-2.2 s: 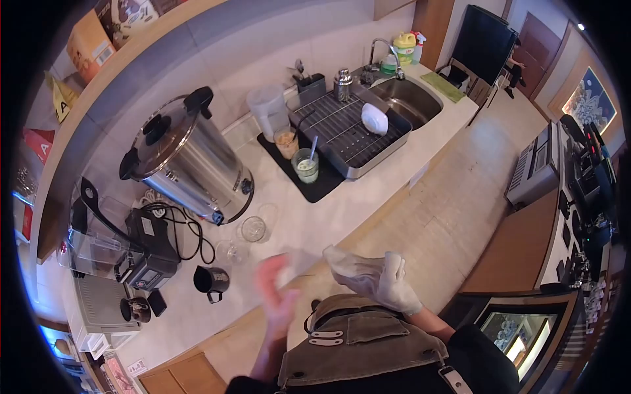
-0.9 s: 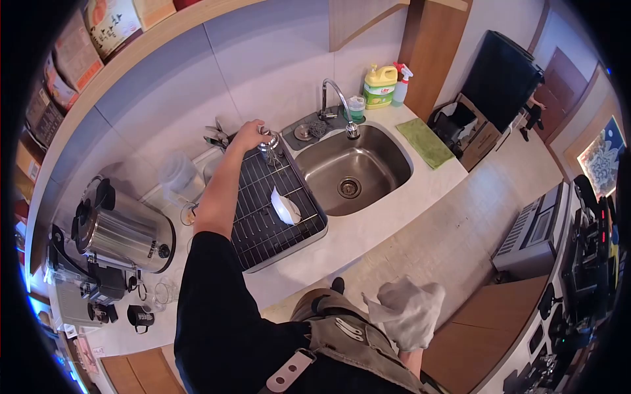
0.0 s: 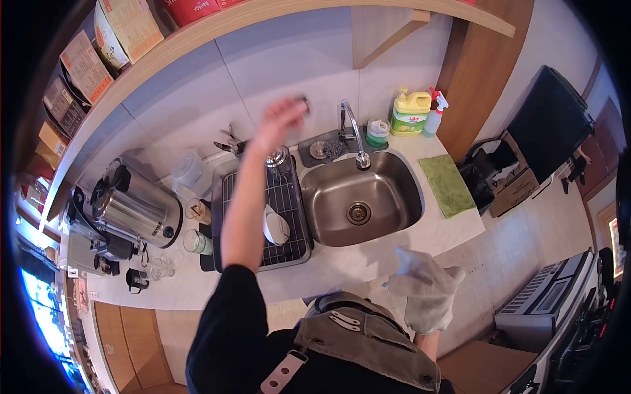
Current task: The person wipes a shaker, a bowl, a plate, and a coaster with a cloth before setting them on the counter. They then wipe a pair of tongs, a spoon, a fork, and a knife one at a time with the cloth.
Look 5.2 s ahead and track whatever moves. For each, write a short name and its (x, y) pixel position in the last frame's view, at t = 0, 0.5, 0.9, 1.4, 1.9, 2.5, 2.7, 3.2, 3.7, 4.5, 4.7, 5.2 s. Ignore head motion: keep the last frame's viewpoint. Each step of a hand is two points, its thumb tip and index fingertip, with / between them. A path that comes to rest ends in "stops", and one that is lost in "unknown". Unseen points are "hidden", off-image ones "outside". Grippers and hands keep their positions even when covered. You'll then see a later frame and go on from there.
pale green cloth: (426, 289) (410, 279) (385, 298) (275, 346) (187, 386) (166, 389) (157, 378) (137, 337) (134, 325) (131, 333) (137, 335) (141, 332)
small steel shaker cap: (301, 104) (400, 255) (379, 286) (258, 325) (180, 374) hidden hidden hidden (137, 314) (137, 325) (141, 324) (148, 328)
left hand: (312, 128)/(309, 121) (399, 264)/(404, 242) (365, 297)/(370, 285) (228, 337)/(241, 318) (144, 371)/(168, 383) (140, 386)/(140, 380) (136, 377)/(130, 368) (115, 324)/(119, 321) (117, 302)/(123, 301) (118, 312)/(122, 304) (123, 311)/(126, 303) (136, 329)/(139, 324)
right hand: (424, 273)/(423, 263) (400, 262)/(402, 255) (367, 303)/(367, 284) (259, 334)/(254, 317) (182, 378)/(178, 369) (168, 379)/(169, 381) (166, 377)/(165, 376) (142, 335)/(139, 331) (136, 321)/(132, 316) (133, 333)/(130, 325) (136, 333)/(134, 325) (143, 334)/(139, 330)

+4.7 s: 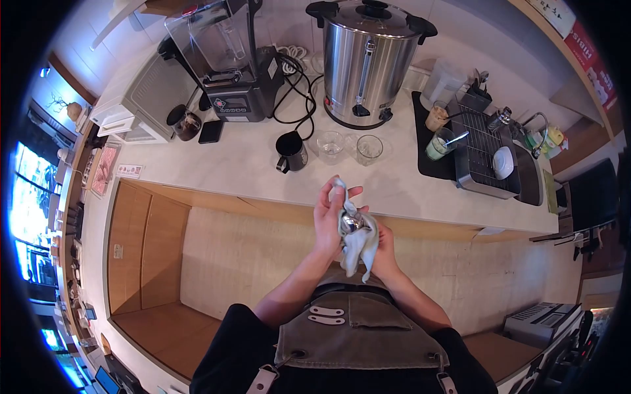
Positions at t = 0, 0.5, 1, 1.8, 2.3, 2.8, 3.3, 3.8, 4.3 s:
pale green cloth: (357, 241) (367, 235) (394, 229) (538, 250) (537, 259) (545, 249) (545, 242) (547, 208) (491, 186)
small steel shaker cap: (351, 222) (357, 230) (367, 208) (368, 182) hidden hidden hidden (369, 183) (369, 183)
steel shaker strainer lid: (503, 116) (503, 116) (503, 116) (503, 116) (505, 116) (496, 116) (559, 115) (525, 173) (460, 158)
left hand: (342, 191)/(341, 179) (358, 231)/(362, 221) (378, 216)/(377, 194) (408, 182)/(401, 167) (519, 117)/(521, 108) (510, 117)/(511, 109) (568, 120)/(565, 110) (537, 169)/(543, 157) (467, 198)/(465, 187)
right hand: (350, 238)/(351, 223) (370, 241)/(364, 233) (402, 235)/(401, 225) (539, 246)/(540, 237) (549, 269)/(547, 261) (544, 249)/(553, 249) (545, 241)/(555, 240) (539, 199)/(541, 192) (500, 166)/(496, 150)

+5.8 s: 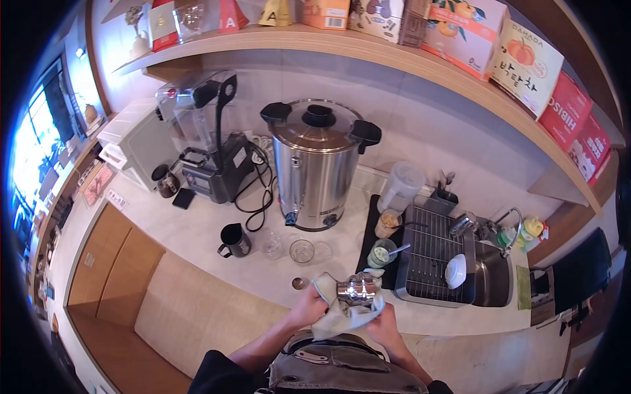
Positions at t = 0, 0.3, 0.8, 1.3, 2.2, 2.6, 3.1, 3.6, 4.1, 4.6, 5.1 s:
pale green cloth: (343, 310) (354, 307) (329, 312) (332, 314) hidden hidden (282, 336) outside (402, 390) (415, 385) (299, 375)
steel shaker strainer lid: (357, 290) (346, 288) (353, 289) (355, 289) (315, 294) (296, 298) (306, 322) (404, 387) outside (390, 386) (304, 364)
left hand: (335, 294)/(340, 289) (329, 295)/(332, 286) (334, 293)/(334, 285) (335, 293)/(335, 286) (298, 297)/(297, 289) (279, 304)/(281, 298) (288, 323)/(291, 318) (380, 383)/(386, 374) (406, 388)/(409, 379) (381, 384)/(384, 371) (295, 357)/(297, 346)
right hand: (359, 317)/(358, 302) (389, 305)/(393, 288) (552, 377)/(516, 381) unknown

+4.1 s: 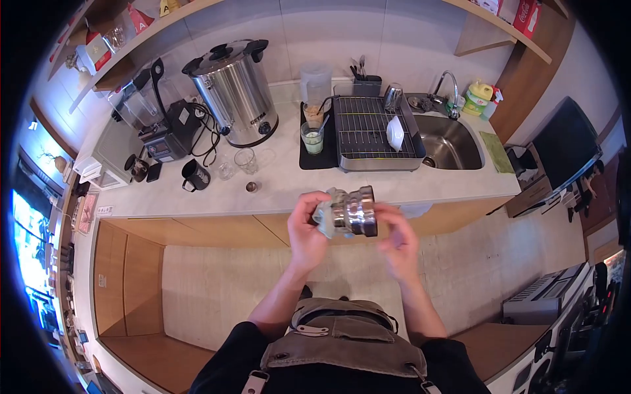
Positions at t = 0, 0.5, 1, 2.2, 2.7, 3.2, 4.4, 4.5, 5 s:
pale green cloth: (327, 215) (353, 218) (232, 228) (154, 185) (164, 163) (168, 162) stops
steel shaker strainer lid: (354, 212) (315, 215) (233, 203) (163, 170) (178, 154) (174, 143) (179, 145) (183, 148) (182, 143)
left hand: (334, 214)/(326, 196) (292, 202)/(295, 192) (225, 210)/(225, 200) (152, 174)/(150, 170) (164, 157)/(169, 147) (171, 149)/(160, 146) (169, 154)/(163, 140) (169, 154)/(163, 139) (163, 153)/(158, 134)
right hand: (383, 230)/(385, 214) (354, 214)/(337, 202) (239, 226)/(241, 208) (168, 192)/(165, 180) (175, 167)/(176, 159) (183, 145)/(178, 151) (185, 162)/(184, 162) (188, 177)/(188, 170) (197, 173)/(191, 164)

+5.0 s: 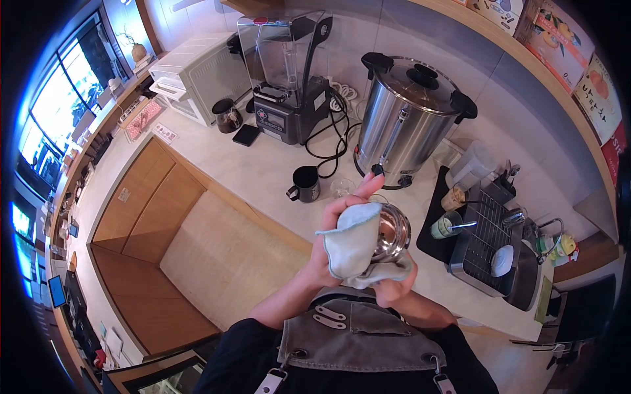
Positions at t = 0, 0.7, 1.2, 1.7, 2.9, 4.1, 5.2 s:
pale green cloth: (352, 246) (349, 257) (336, 266) (340, 274) (363, 266) (360, 283) (381, 292)
steel shaker strainer lid: (388, 233) (386, 232) (375, 240) (380, 248) (362, 220) (337, 260) (340, 229)
left hand: (370, 251)/(363, 199) (360, 258)/(364, 217) (342, 265)/(355, 233) (344, 260)/(353, 235) (362, 252)/(368, 239) (346, 278)/(339, 247) (335, 233)/(345, 215)
right hand: (375, 270)/(371, 252) (405, 257)/(394, 229) (385, 269)/(378, 241) (374, 280)/(376, 255) (365, 246)/(369, 227) (366, 276)/(368, 272) (375, 289)/(383, 282)

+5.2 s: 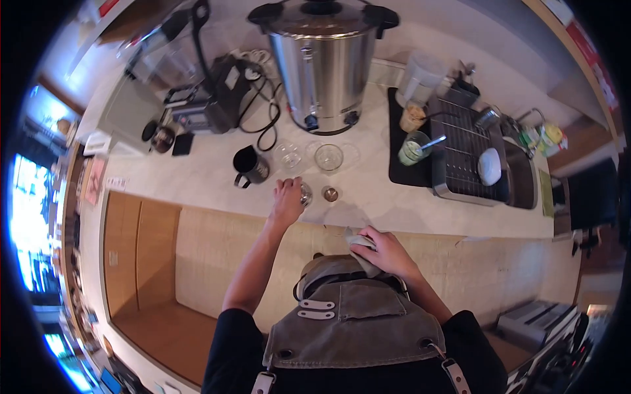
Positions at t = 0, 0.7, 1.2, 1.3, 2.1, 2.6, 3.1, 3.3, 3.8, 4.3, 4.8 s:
pale green cloth: (363, 249) (454, 260) (535, 267) (546, 270) (563, 233) (526, 252) (559, 237) (568, 232) (576, 206) (540, 257) (548, 233)
steel shaker cup: (487, 118) (487, 118) (487, 118) (487, 118) (487, 118) (491, 116) (565, 112) (550, 156) (565, 192) (542, 254) (540, 237)
left hand: (297, 202)/(299, 180) (445, 255)/(442, 247) (544, 245)/(542, 242) (560, 256)/(557, 253) (568, 184)/(563, 188) (498, 128)/(496, 110) (573, 124)/(570, 105) (553, 163)/(558, 146) (577, 202)/(574, 182) (553, 255)/(556, 248) (563, 248)/(565, 244)
right hand: (355, 249)/(362, 237) (469, 264)/(474, 262) (539, 284)/(544, 279) (546, 290)/(549, 287) (564, 235)/(562, 223) (531, 253)/(531, 238) (559, 242)/(562, 231) (566, 235)/(571, 225) (575, 208)/(580, 200) (542, 219)/(535, 220) (546, 211)/(539, 218)

